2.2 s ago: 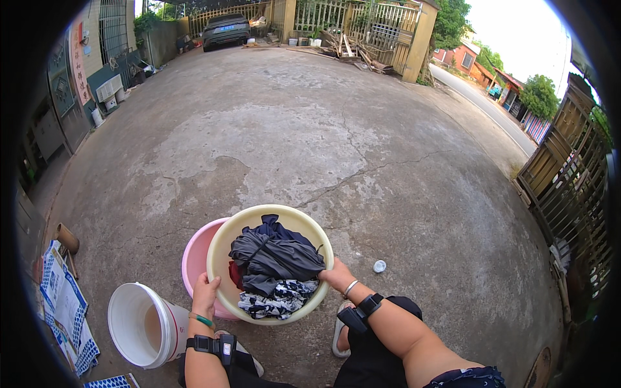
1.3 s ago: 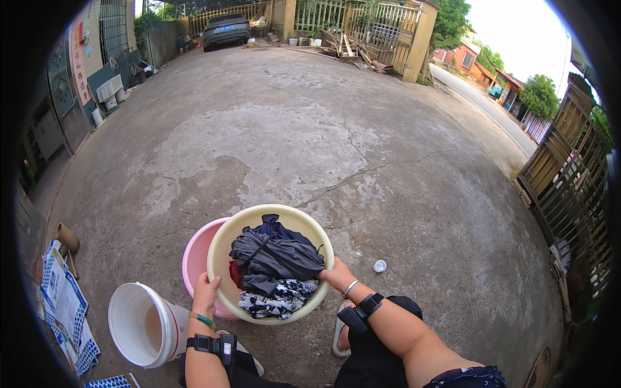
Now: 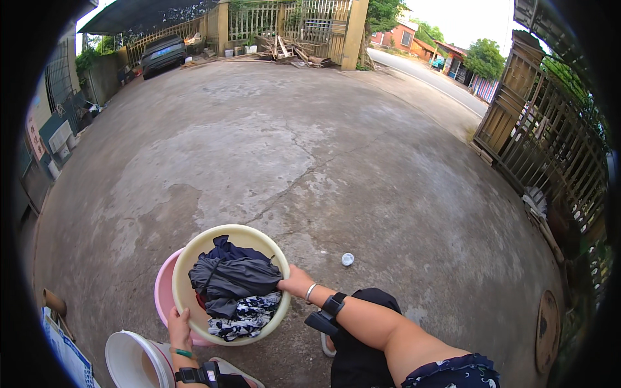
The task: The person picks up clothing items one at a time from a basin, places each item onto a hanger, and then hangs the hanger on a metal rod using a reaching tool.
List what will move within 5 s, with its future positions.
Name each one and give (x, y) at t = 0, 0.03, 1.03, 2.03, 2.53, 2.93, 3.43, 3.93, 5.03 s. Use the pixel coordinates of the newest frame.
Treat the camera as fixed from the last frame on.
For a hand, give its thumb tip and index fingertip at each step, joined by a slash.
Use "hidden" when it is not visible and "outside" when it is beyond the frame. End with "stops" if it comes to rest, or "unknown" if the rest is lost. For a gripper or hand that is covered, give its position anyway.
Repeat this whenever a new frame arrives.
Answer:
pale yellow basin of clothes: (232, 284) (231, 285) (250, 275) (250, 277) (242, 279) (238, 281) (237, 281) (232, 286) (228, 293)
left hand: (187, 309)/(186, 303) (187, 309)/(185, 303) (201, 306)/(201, 302) (202, 302)/(200, 296) (198, 305)/(195, 299) (195, 307)/(192, 301) (195, 307)/(191, 301) (190, 311)/(186, 308) (189, 317)/(183, 314)
right hand: (279, 283)/(283, 272) (279, 283)/(283, 272) (297, 272)/(300, 264) (293, 272)/(297, 263) (288, 275)/(291, 266) (285, 278)/(287, 268) (283, 278)/(287, 267) (277, 285)/(280, 271) (275, 292)/(278, 279)

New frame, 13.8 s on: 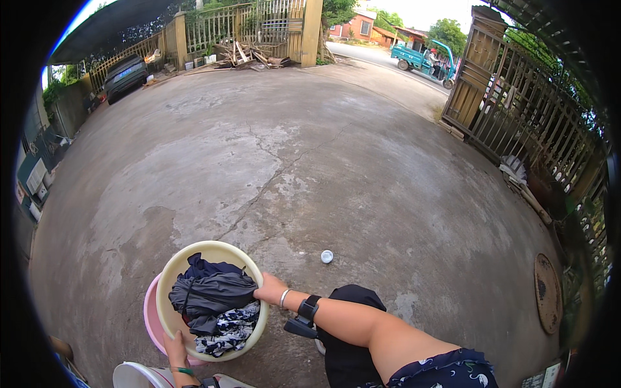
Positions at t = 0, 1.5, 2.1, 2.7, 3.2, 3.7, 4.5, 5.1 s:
pale yellow basin of clothes: (213, 301) (206, 314) (208, 310) (209, 306) (212, 302) (209, 304) (207, 310) (206, 312)
right hand: (256, 293)/(260, 282) (251, 307)/(253, 295) (252, 303)/(256, 290) (252, 298)/(255, 285) (255, 295)/(257, 284) (252, 298)/(254, 284) (252, 303)/(256, 289) (251, 303)/(255, 290)

